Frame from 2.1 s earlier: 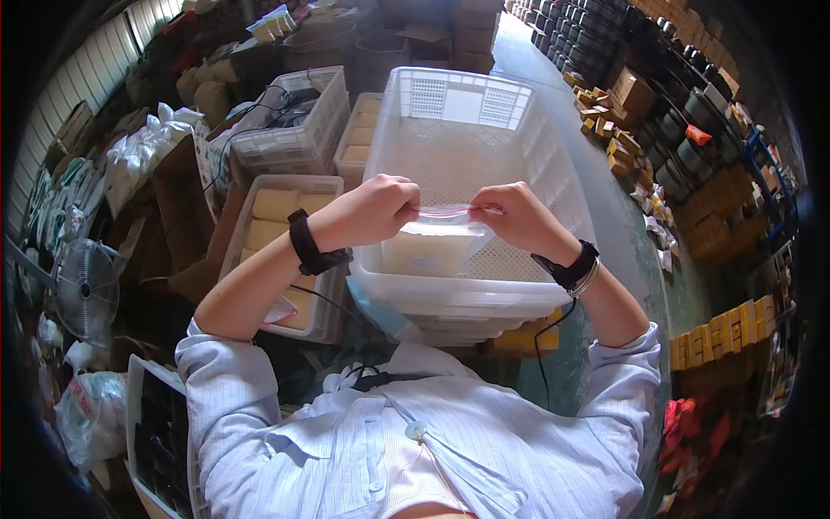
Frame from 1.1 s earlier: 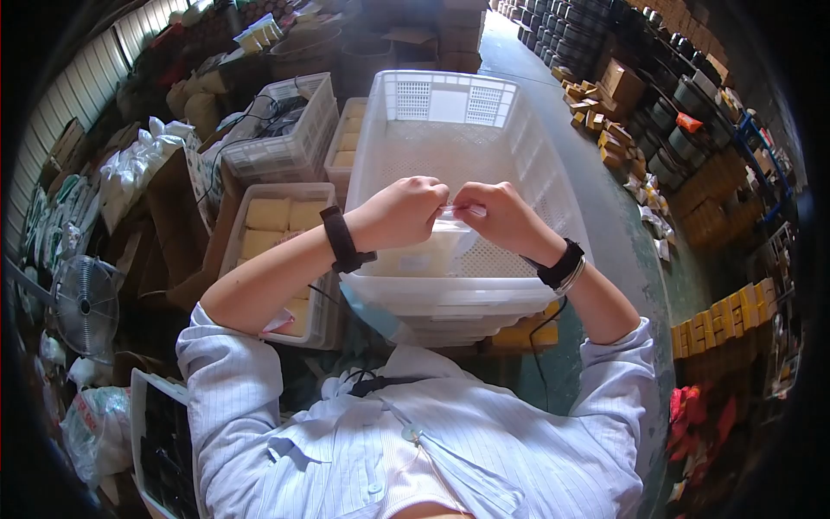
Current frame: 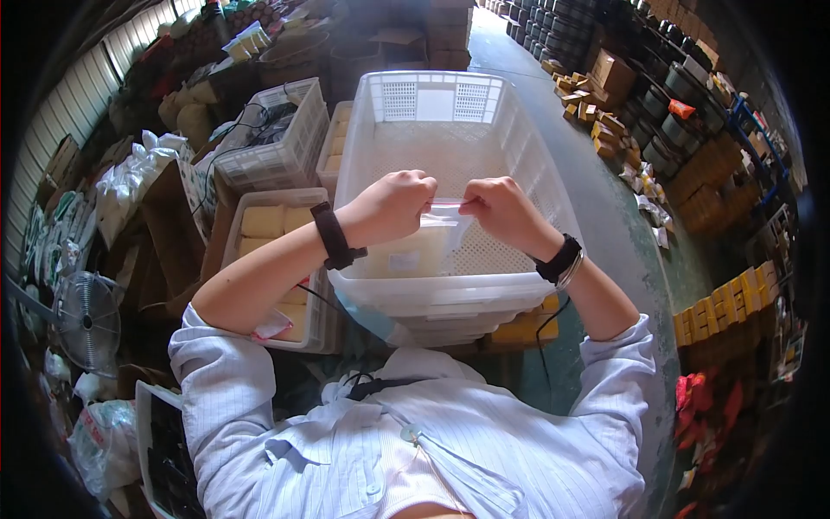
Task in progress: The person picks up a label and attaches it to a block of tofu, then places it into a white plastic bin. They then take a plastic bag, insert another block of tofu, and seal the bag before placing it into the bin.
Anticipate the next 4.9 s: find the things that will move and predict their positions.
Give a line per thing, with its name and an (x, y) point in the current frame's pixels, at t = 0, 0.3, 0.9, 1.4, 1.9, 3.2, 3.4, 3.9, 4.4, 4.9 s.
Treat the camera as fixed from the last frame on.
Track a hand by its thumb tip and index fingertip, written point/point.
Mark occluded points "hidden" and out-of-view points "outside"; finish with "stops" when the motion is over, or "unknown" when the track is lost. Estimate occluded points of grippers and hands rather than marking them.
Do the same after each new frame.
zip bag packed with a labelled tofu block: (415, 250) (411, 246) (411, 242) (492, 238) (490, 247) (480, 246) stops
clear pack of zip bags with red end: (272, 326) (272, 326) (272, 326) hidden hidden (251, 314) stops
red and white printed bag pack: hidden (290, 273) (290, 273) (290, 273) (290, 273) (290, 273) (287, 266) (284, 258) (287, 237) (287, 237)
left hand: (424, 206)/(423, 205) (413, 208)/(409, 204) (403, 237)/(405, 211) (468, 217)/(466, 217) (462, 241)/(454, 243) (240, 326)/(241, 328) (271, 318)/(275, 318) (275, 317)/(263, 315) (275, 291)/(272, 293) (273, 284)/(271, 286)
right hand: (466, 205)/(468, 206) (454, 206)/(457, 206) (441, 179)/(440, 179) (525, 184)/(527, 187) (550, 197)/(547, 201) (228, 265)/(231, 268) (281, 293)/(285, 296) (286, 295)/(275, 280) (297, 276)/(294, 268) (297, 283)/(305, 269)

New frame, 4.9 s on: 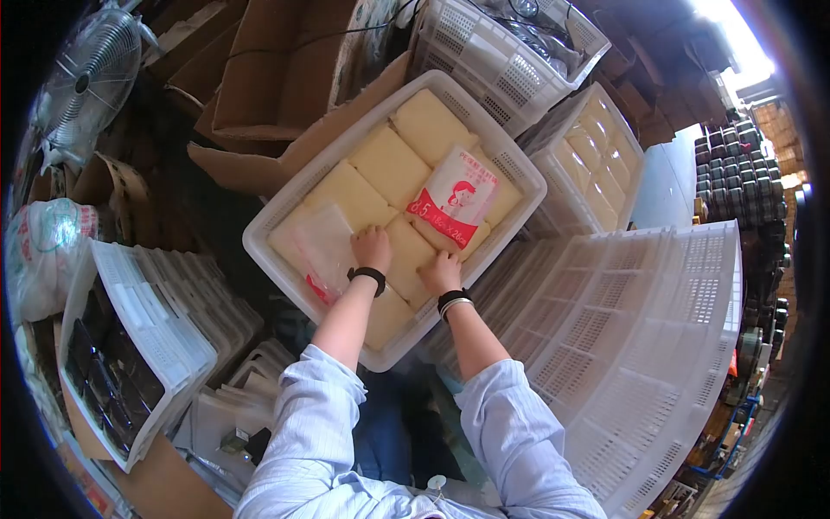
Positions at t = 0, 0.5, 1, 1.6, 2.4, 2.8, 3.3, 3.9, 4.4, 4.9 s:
wrapped pale yellow tofu block: (409, 258) (411, 260) (394, 303) (521, 497) (441, 493) (383, 456) (370, 352) (374, 316) (382, 292) (382, 292)
light blue label backing strip: (491, 437) (491, 437) (491, 437) (491, 437) (491, 437) (500, 440) (516, 438) (516, 438) (516, 438) (513, 466)
left hand: (384, 236)/(378, 234) (392, 240)/(384, 230) (377, 339)/(388, 323) outside outside outside/(390, 494) (366, 377)/(370, 364) (354, 353)/(339, 347) (485, 480)/(488, 466) (521, 503)/(520, 496)
right hand: (420, 269)/(441, 255) (414, 272)/(441, 256) (413, 379)/(433, 375) outside (529, 500)/(533, 487) (512, 490)/(527, 481) (457, 488)/(466, 479) (385, 360)/(391, 353) (501, 493)/(500, 487) (520, 501)/(530, 493)

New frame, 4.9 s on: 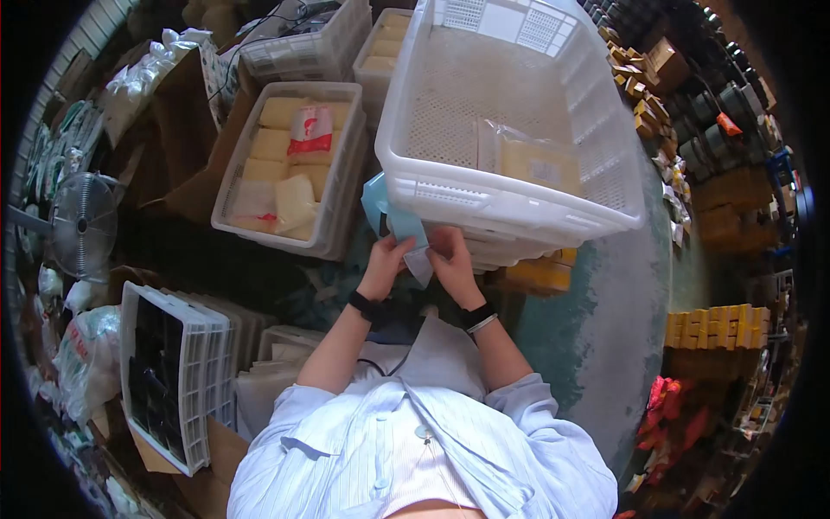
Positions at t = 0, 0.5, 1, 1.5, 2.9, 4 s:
small white label: hidden (416, 259) (415, 254) hidden (324, 260) (311, 154)
light blue label backing strip: (396, 219) (392, 211) (389, 207) (387, 201) stops
left hand: (412, 237)/(418, 239) (406, 249)/(415, 255) (412, 251)/(414, 258) (410, 249)/(415, 249) (318, 260)/(318, 259) (283, 201)/(280, 196)
right hand: (431, 249)/(432, 234) (421, 264)/(419, 249) (417, 260)/(416, 250) (421, 259)/(422, 254) (330, 250)/(330, 248) (311, 176)/(320, 162)

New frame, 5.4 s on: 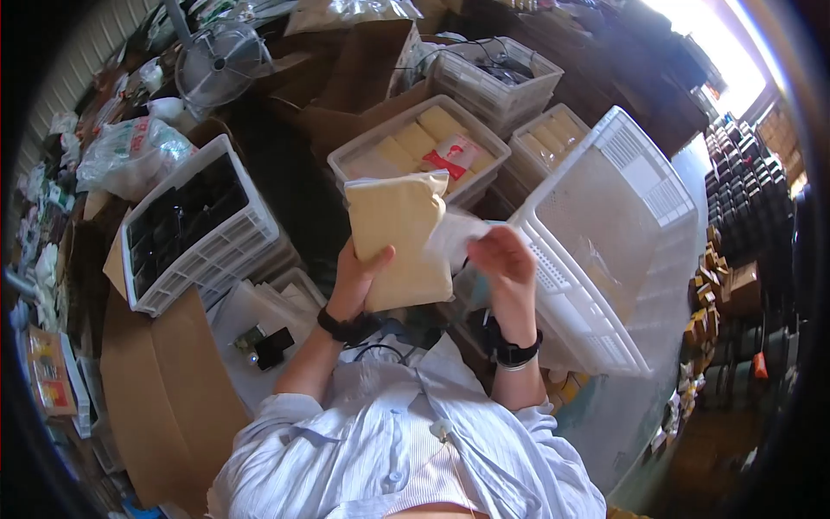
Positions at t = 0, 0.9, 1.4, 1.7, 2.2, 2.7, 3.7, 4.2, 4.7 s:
wrapped pale yellow tofu block: (399, 241) (434, 250) (460, 278) (515, 289) (622, 260) (580, 259) stops
clear pack of zip bags with red end: (374, 174) (374, 174) (374, 174) (374, 174) (374, 174) (377, 175) (404, 199) (398, 197) (398, 171)
small white label: (454, 237) (436, 275) (458, 304) (504, 314) (637, 246) (590, 262) stops
clear zip bag with red seal line: hidden hidden hidden hidden hidden hidden hidden (422, 204) (452, 195)
left hand: (390, 246)/(385, 229) (433, 261)/(419, 242) (462, 324)/(447, 255) (516, 289)/(506, 256) (422, 192)/(421, 196) (385, 193)/(384, 194) (360, 170)/(351, 160) (362, 169)/(357, 158) (374, 173)/(362, 167)
right hand: (471, 248)/(478, 234) (445, 258)/(463, 234) (481, 297)/(513, 268) (529, 310)/(560, 285) (656, 257)/(645, 256) (628, 219)/(624, 208) (471, 194)/(468, 178) (459, 209)/(454, 199) (479, 200)/(478, 202)

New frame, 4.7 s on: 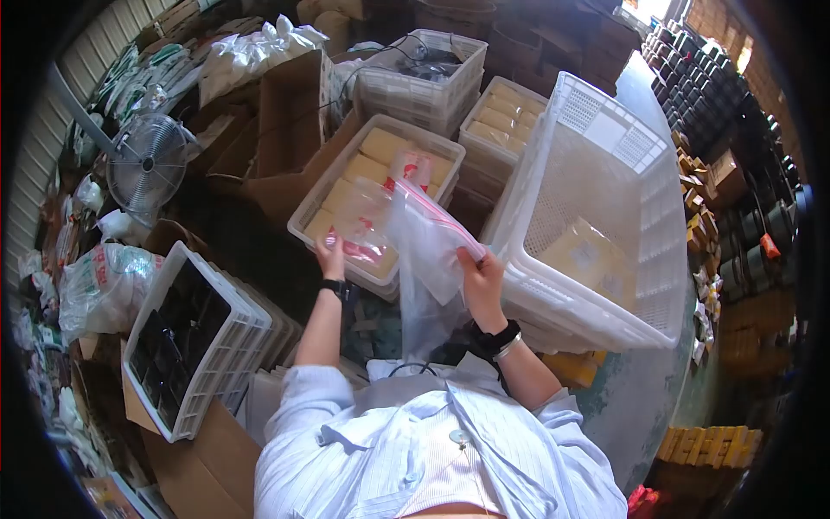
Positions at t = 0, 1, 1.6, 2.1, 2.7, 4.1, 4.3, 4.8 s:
wrapped pale yellow tofu block: (576, 256) (576, 256) (576, 256) (576, 256) (576, 256) (579, 259) (610, 244) (706, 144)
clear pack of zip bags with red end: (362, 221) (452, 239) stops
small white label: (585, 254) (585, 254) (585, 254) (585, 254) (585, 254) hidden hidden (706, 150)
clear zip bag with red seal line: (431, 253) (392, 246) (419, 237) (602, 216) (628, 209) (617, 201) (610, 197) (630, 191)
left hand: (340, 235)/(325, 232) (359, 253)/(358, 252) (413, 204)/(415, 207) (601, 186)/(592, 162) (636, 179)/(632, 191) (586, 150)/(590, 147) (582, 142)/(591, 143) (613, 136)/(617, 134)
right hand: (461, 250)/(459, 250) (425, 244)/(420, 243) (451, 243)/(457, 219) (620, 215)/(611, 215) (654, 199)/(647, 206) (594, 236)/(607, 240) (617, 225)/(621, 216) (724, 169)/(720, 161)

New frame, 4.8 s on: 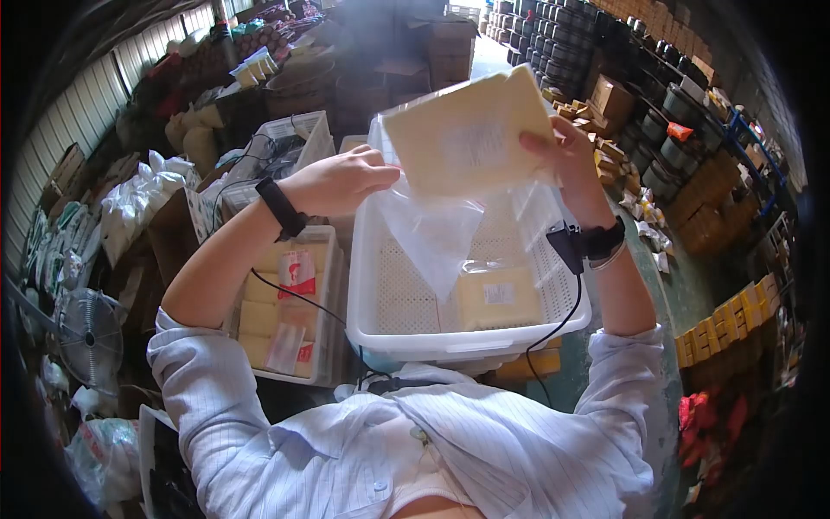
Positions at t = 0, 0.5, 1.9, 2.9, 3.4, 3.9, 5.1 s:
wrapped pale yellow tofu block: (469, 138) (463, 175) (412, 253) (414, 290) (415, 295) (419, 299) (423, 303)
small white label: (473, 144) (463, 191) hidden (415, 300) (418, 304) (421, 308) (426, 309)
clear zip bag with red seal line: (428, 230) (412, 241) (411, 252) (419, 279) (422, 284) (427, 285) (432, 289)
left hand: (384, 189)/(389, 184) (407, 192)/(401, 142) (374, 270)/(375, 255) (367, 249)/(368, 245) (375, 252)/(372, 250) (386, 250)/(383, 244) (438, 251)/(437, 252)
right hand: (524, 138)/(523, 128) (505, 157)/(501, 142) (437, 204)/(419, 210) (479, 244)/(481, 245) (480, 251)/(482, 250) stops

